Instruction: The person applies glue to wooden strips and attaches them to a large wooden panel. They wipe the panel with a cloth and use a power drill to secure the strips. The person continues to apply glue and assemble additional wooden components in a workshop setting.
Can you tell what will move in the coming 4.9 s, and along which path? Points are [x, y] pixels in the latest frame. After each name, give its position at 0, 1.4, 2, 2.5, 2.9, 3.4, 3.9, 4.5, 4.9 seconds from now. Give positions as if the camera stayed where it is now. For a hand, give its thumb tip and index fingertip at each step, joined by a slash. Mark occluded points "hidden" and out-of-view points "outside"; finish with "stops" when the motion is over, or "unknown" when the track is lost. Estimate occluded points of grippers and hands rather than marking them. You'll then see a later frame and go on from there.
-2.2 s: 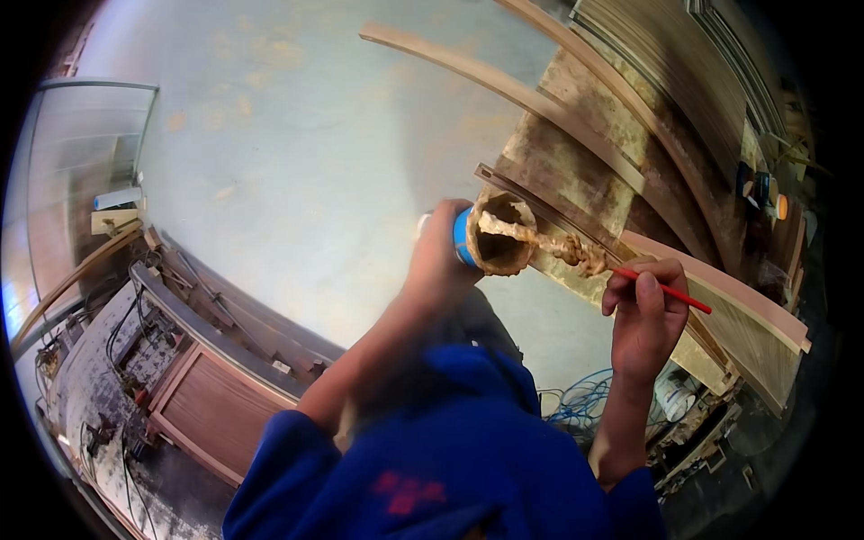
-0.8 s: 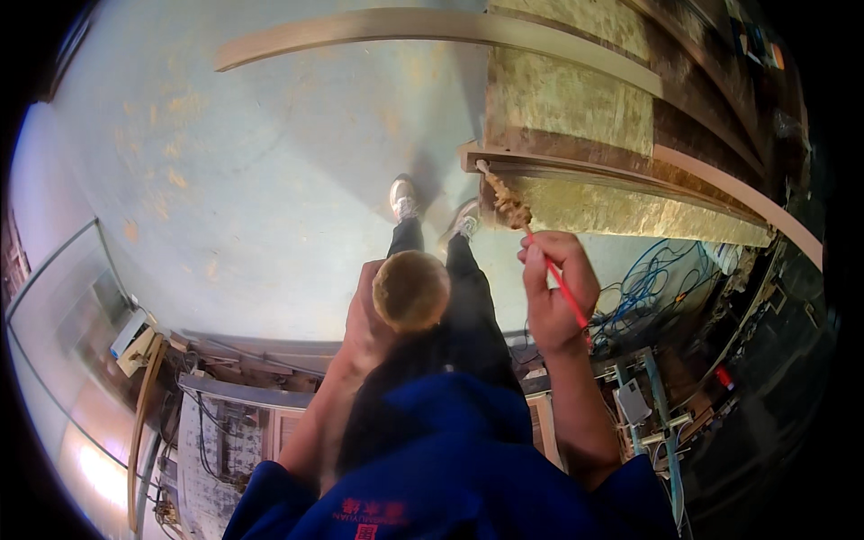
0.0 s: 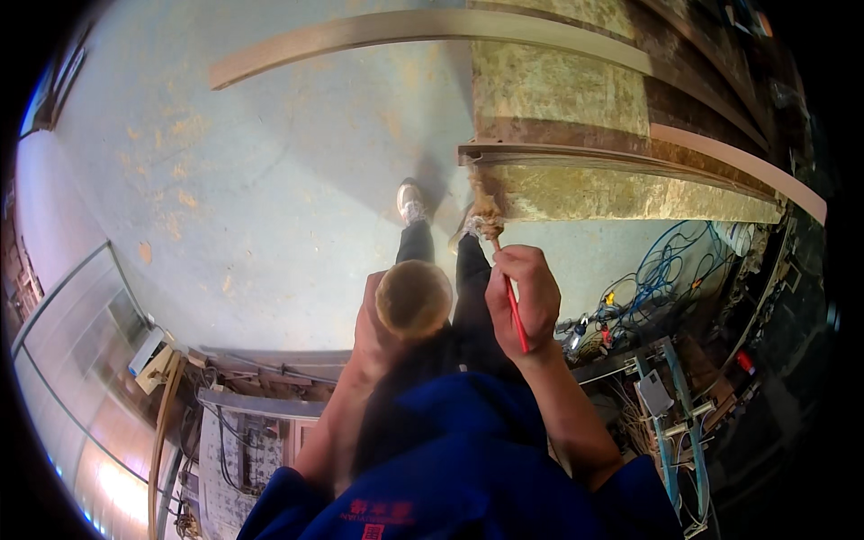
blue glue cup: [413, 300] [727, 298] [764, 241] [743, 221] [738, 229] [724, 235] [729, 253] [763, 273] [780, 275]
red-handled glue brush: [495, 246] [785, 368] hidden hidden hidden hidden hidden [809, 352] [804, 334]
left hand: [436, 316]/[407, 275] [717, 325]/[735, 274] [756, 276]/[763, 237] [737, 259]/[743, 215] [735, 266]/[739, 208] [718, 270]/[723, 218] [721, 281]/[732, 235] [757, 288]/[769, 252] [775, 298]/[782, 261]
right hand: [497, 267]/[499, 258] [789, 380]/[790, 374] unknown

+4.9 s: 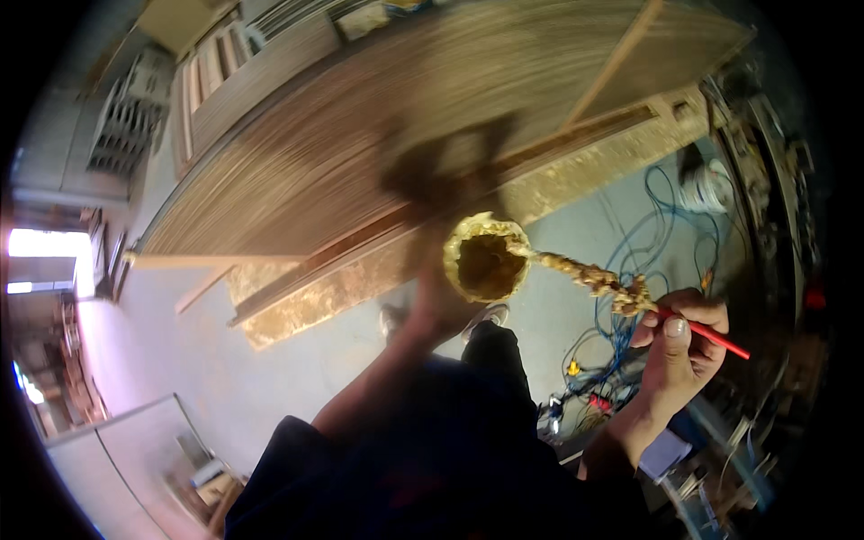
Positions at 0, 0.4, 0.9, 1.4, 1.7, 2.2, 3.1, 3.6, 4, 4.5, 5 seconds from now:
blue glue cup: [485, 258] [367, 298] [314, 329] [316, 325] [333, 305] [656, 250] [735, 138] [732, 155] [710, 156] [681, 154] [685, 188]
red-handled glue brush: [635, 300] [319, 325] [159, 291] [160, 307] [307, 356] [749, 289] [796, 129] [760, 118] [738, 121] [725, 122] [677, 105]
left hand: [510, 295]/[478, 237] [385, 321]/[347, 287] [328, 347]/[307, 315] [328, 346]/[305, 311] [357, 330]/[330, 280] [668, 273]/[661, 226] [744, 155]/[731, 127] [740, 163]/[721, 144] [715, 163]/[697, 147] [695, 164]/[674, 152] [694, 190]/[678, 183]
right hand: [671, 320]/[676, 315] [342, 365]/[385, 327] [154, 313]/[162, 299] [151, 340]/[163, 329] [320, 380]/[314, 370] [760, 300]/[764, 296] [807, 139]/[804, 139] [765, 114]/[764, 114] [742, 121]/[740, 119] [732, 106]/[729, 108] [680, 104]/[678, 104]

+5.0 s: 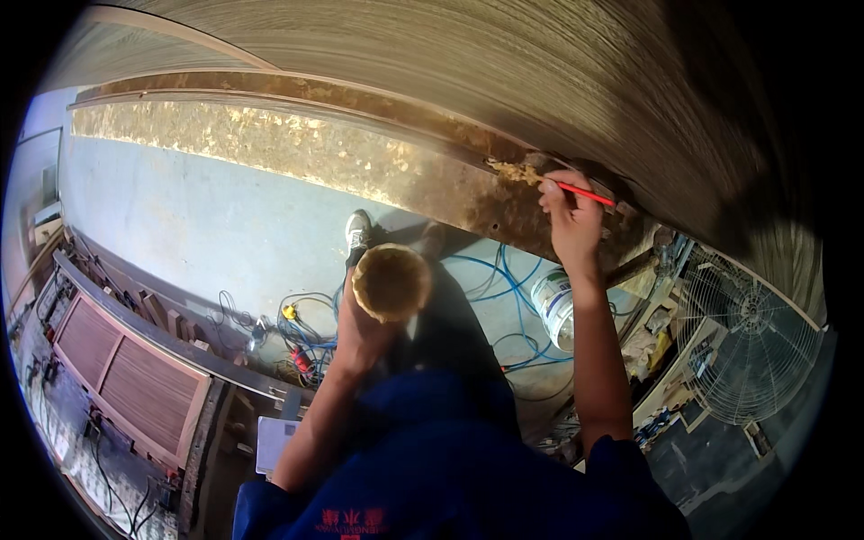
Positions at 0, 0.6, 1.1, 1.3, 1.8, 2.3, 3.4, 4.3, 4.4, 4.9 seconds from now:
blue glue cup: [391, 282] [400, 286] [411, 294] [410, 296] [395, 294] [368, 289] [99, 185] [99, 178] [97, 181] [100, 187]
red-handled glue brush: [544, 180] [554, 194] [561, 206] [562, 205] [557, 199] [546, 225] [75, 155] [127, 89] [121, 93] [120, 114]
left hand: [406, 299]/[390, 266] [416, 302]/[402, 273] [424, 313]/[408, 277] [421, 312]/[405, 279] [410, 313]/[395, 281] [385, 308]/[357, 273] [104, 193]/[96, 182] [101, 185]/[101, 162] [99, 187]/[99, 164] [102, 196]/[103, 170]
right hand: [551, 183]/[549, 180] [578, 191]/[574, 201] [583, 206]/[580, 215] [583, 204]/[580, 214] [584, 203]/[581, 212] [582, 238]/[578, 243] [64, 135]/[73, 140] [126, 88]/[129, 90] [120, 91]/[122, 92] [121, 116]/[119, 112]

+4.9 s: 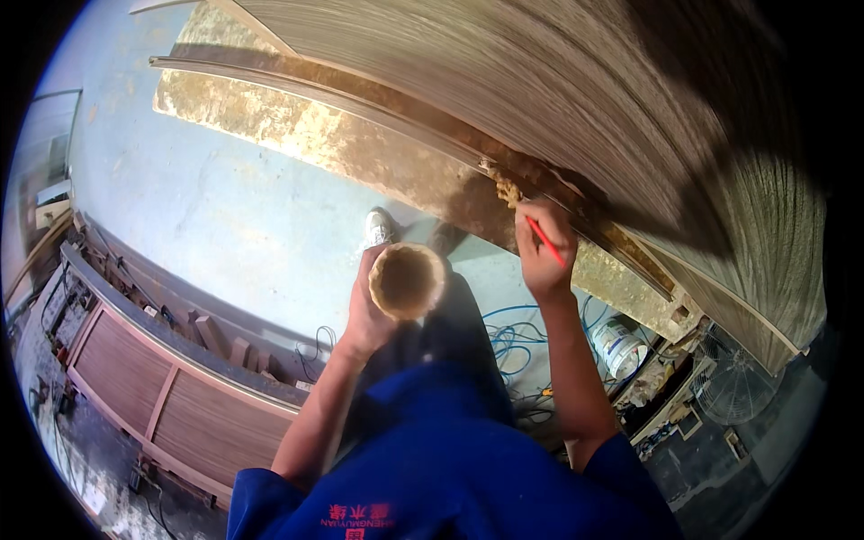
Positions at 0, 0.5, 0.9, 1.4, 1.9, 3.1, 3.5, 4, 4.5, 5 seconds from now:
blue glue cup: [406, 281] [429, 294] [428, 295] [426, 295] [413, 299] [407, 330] [403, 335] [357, 332] [362, 317] [218, 189]
red-handled glue brush: [520, 208] [510, 229] [517, 208] [553, 225] [461, 299] [426, 313] [420, 317] [363, 305] [373, 284] [214, 146]
left hand: [426, 300]/[401, 250] [442, 311]/[421, 264] [443, 312]/[418, 266] [440, 310]/[416, 266] [450, 310]/[426, 257] [446, 317]/[418, 281] [445, 325]/[415, 290] [417, 330]/[380, 289] [393, 315]/[368, 278] [250, 202]/[238, 171]
right hand: [523, 214]/[522, 206] [514, 238]/[511, 231] [523, 220]/[521, 214] [557, 239]/[559, 230] [504, 288]/[498, 267] [487, 152]/[501, 143] [523, 202]/[525, 184] [506, 242]/[518, 201] [506, 200]/[507, 158] [499, 249]/[518, 231]

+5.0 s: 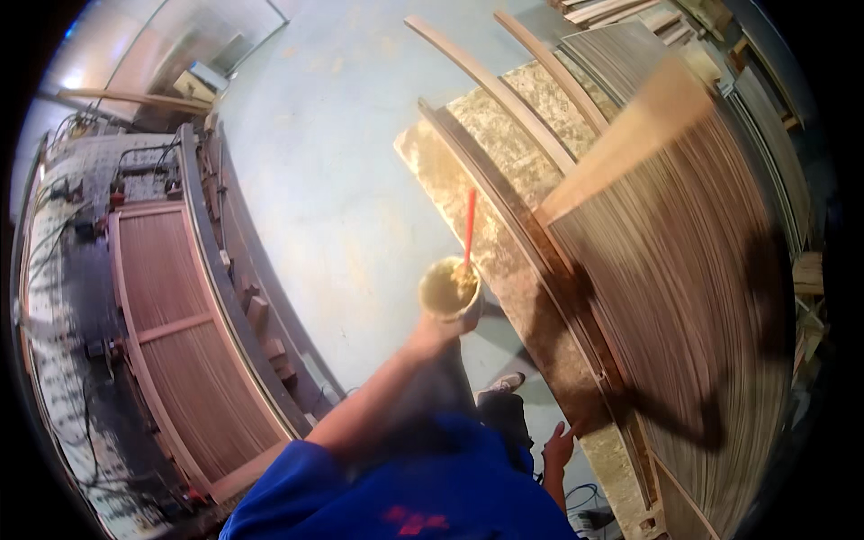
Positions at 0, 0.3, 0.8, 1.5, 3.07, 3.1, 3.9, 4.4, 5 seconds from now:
blue glue cup: [450, 289] [517, 158] [583, 132] hidden hidden hidden hidden hidden hidden
red-handled glue brush: [467, 256] [545, 143] [613, 132] hidden hidden hidden hidden hidden hidden
long grooved wooden strip: [564, 310] [564, 310] [564, 310] [606, 391] hidden hidden hidden hidden [745, 490]
left hand: [474, 321]/[471, 288] [517, 181]/[513, 140] [573, 146]/[587, 124] [577, 405]/[602, 401] unknown
right hand: [562, 423]/[580, 417] [573, 402]/[573, 412] [547, 408]/[562, 424] [489, 474]/[501, 466] unknown

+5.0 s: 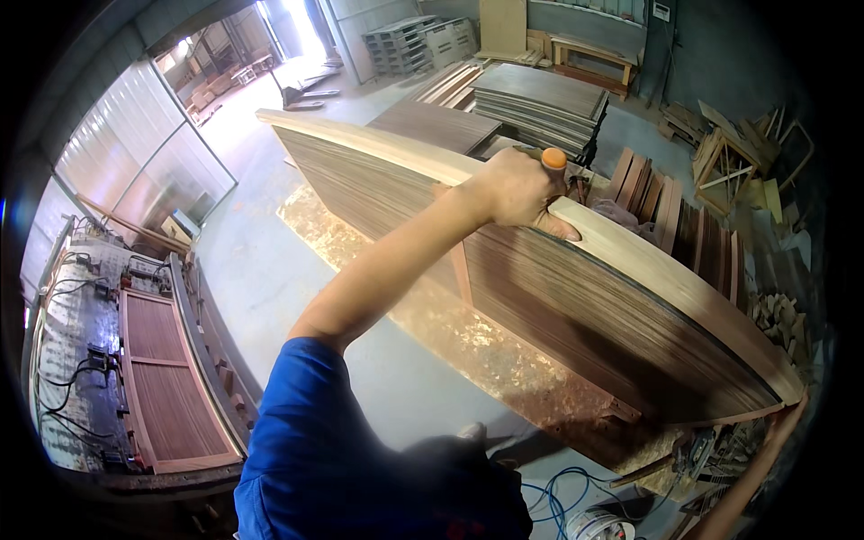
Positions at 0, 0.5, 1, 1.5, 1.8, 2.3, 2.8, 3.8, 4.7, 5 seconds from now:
long grooved wooden strip: [560, 216] [718, 309] [703, 307] [704, 310] [593, 232] [465, 174] [459, 174] [341, 128] [297, 117] [293, 117]
wooden-handled mallet: [657, 463] [657, 463] [726, 458] hidden hidden [623, 204] [474, 121] [464, 130] [270, 82] [274, 89]
left hand: [573, 242]/[554, 197] [659, 316]/[664, 246] [650, 307]/[638, 244] [648, 304]/[659, 247] [543, 234]/[552, 176] [443, 197]/[448, 153] [443, 194]/[446, 155] [267, 124]/[270, 122] [282, 114]/[297, 110] [280, 114]/[296, 111]

